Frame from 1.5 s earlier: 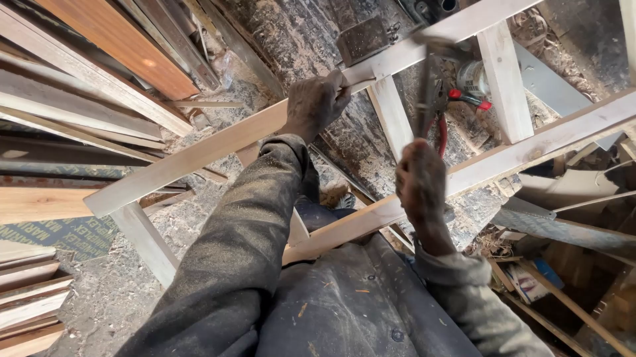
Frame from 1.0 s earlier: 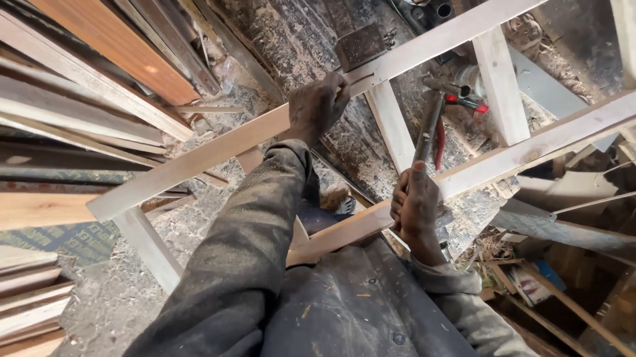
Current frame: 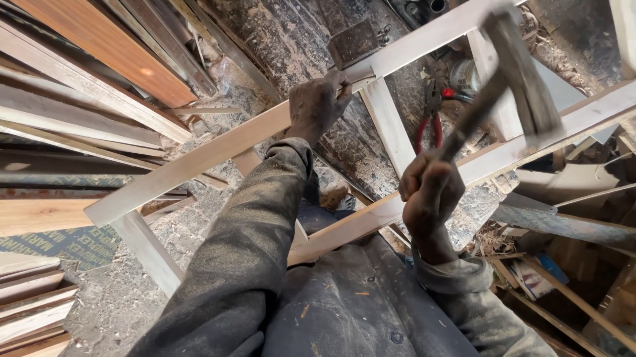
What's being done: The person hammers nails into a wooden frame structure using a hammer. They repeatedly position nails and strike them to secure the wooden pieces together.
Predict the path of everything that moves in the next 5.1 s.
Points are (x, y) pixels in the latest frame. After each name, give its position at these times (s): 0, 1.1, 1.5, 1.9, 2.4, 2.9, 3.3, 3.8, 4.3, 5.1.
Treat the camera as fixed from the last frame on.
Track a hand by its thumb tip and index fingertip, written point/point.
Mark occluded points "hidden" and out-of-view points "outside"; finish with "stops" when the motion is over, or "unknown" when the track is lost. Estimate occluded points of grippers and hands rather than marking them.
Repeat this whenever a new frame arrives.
metal-handled hammer: (479, 109) (458, 224) (444, 229) (440, 229) (439, 228) (433, 228) (452, 235) (483, 244) (458, 229) (486, 238)
long steel nail: (362, 79) (410, 195) (411, 197) (410, 198) (409, 195) (410, 198) (412, 198) (416, 193) stops
left hand: (345, 87)/(340, 89) (400, 204)/(394, 203) (402, 208)/(396, 207) (402, 208)/(396, 207) (399, 206)/(395, 205) (400, 206)/(396, 205) (401, 207)/(395, 204) (406, 203)/(401, 200) stops
right hand: (407, 159)/(397, 178) (456, 256)/(432, 269) (444, 256)/(427, 274) (441, 258)/(425, 277) (441, 258)/(424, 274) (437, 256)/(423, 277) (451, 256)/(440, 282) (479, 274)/(448, 291) (457, 260)/(433, 274) (481, 268)/(449, 286)

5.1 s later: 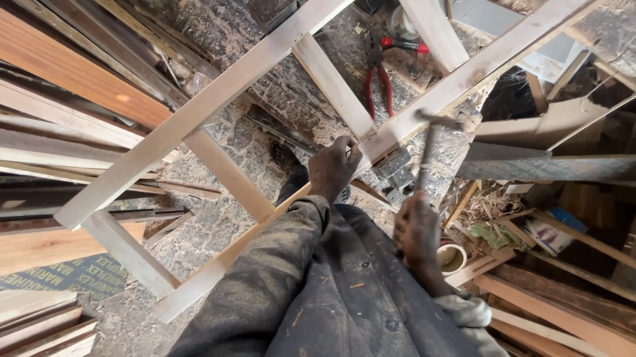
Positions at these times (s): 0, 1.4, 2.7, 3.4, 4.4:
metal-handled hammer: (426, 159) outside outside stops
metal screw clamp with crank handle: (405, 183) hidden (459, 218) (444, 216) (434, 208)
left hand: (357, 149)/(352, 150) outside/(194, 15) (373, 119)/(355, 144) (377, 118)/(358, 148) (367, 144)/(370, 121)
right hand: (428, 191)/(403, 218) outside (495, 171)/(471, 176) (459, 260)/(458, 255) (425, 233)/(411, 239)

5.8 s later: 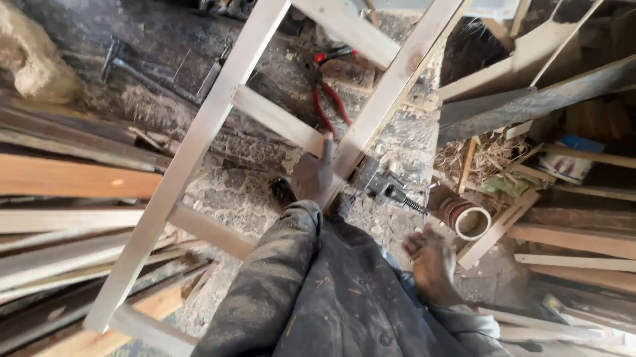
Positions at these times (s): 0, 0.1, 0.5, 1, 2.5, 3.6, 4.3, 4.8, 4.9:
metal screw clamp with crank handle: (411, 204) (414, 205) (415, 205) (417, 206) (414, 210) (413, 207) (420, 211) (418, 215) (345, 210)
left hand: (340, 149)/(322, 129) (331, 158)/(328, 133) (330, 134)/(319, 166) (334, 156)/(325, 142) (331, 160)/(324, 136) (338, 137)/(325, 166) (328, 139)/(319, 175) (335, 137)/(323, 166) (334, 138)/(323, 166)
right hand: (427, 224)/(424, 230) (411, 233)/(410, 238) (470, 173)/(457, 180) (423, 231)/(421, 244) (428, 225)/(418, 235) (432, 216)/(429, 207) (446, 236)/(430, 244) (442, 214)/(442, 220) (412, 259)/(420, 248)

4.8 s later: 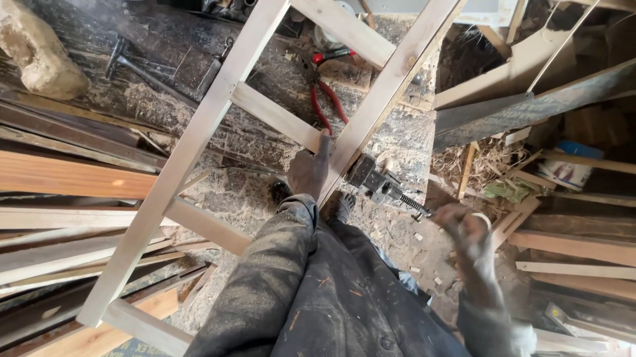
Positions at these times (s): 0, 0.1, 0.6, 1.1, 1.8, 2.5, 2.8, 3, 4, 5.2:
ladder-like wooden frame: (278, 117) (277, 118) (281, 120) (273, 117) (268, 143) (249, 175) (246, 186) (241, 200) (234, 213) (239, 215)
metal screw clamp with crank handle: (411, 203) (340, 200) (340, 200) (340, 200) (340, 200) (340, 200) (340, 200) (340, 200) hidden (403, 200)
left hand: (332, 132)/(321, 162) (331, 133)/(320, 162) (191, 197)/(200, 219) (220, 214)/(217, 229) (214, 237)/(208, 253) (191, 266)/(194, 283) (189, 276)/(193, 294) (182, 288)/(187, 305) (177, 298)/(183, 320) (175, 300)/(177, 323)
right hand: (438, 208)/(438, 215) (408, 255)/(416, 243) (363, 154)/(375, 136) (306, 161)/(315, 129) (328, 149)/(329, 130) (338, 138)/(351, 96) (300, 153)/(320, 93) (291, 157)/(312, 107) (298, 150)/(306, 126) (415, 213)/(406, 223)

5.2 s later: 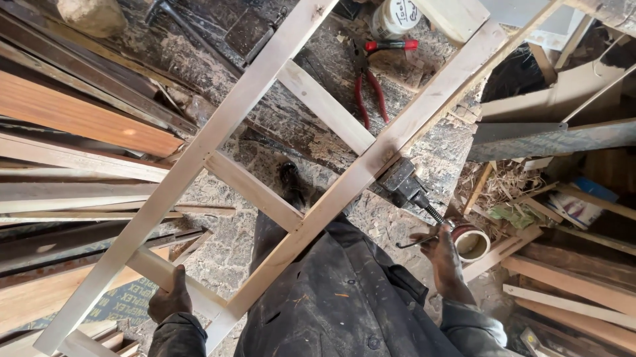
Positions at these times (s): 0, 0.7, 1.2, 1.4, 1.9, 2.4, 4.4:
right hand: (443, 228)/(430, 235) (502, 199)/(496, 198) (456, 225)/(452, 227) (457, 235)/(458, 235) (539, 236)/(523, 233) (445, 207)/(436, 218) (501, 187)/(515, 180)

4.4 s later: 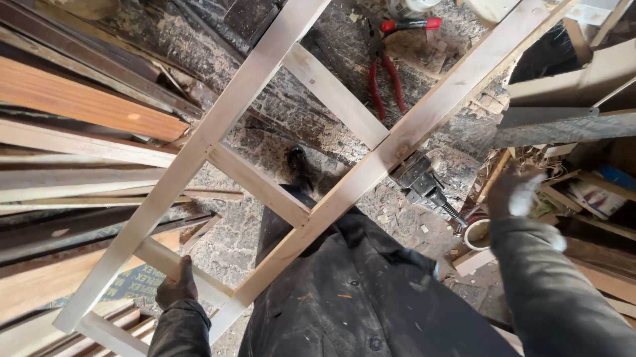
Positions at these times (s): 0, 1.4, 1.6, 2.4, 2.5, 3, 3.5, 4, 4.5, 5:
ladder-like wooden frame: (258, 184) (257, 184) (263, 183) (260, 186) (257, 188) (258, 193) (258, 190) (255, 186) (257, 191) (260, 200)
right hand: (522, 183)/(539, 176) (574, 190)/(568, 184) (500, 156)/(509, 162) (434, 249)/(428, 261) (461, 256)/(454, 268) (556, 175)/(546, 171) (473, 192)/(476, 202) (427, 255)/(422, 271) (479, 233)/(470, 236) (533, 202)/(542, 195)

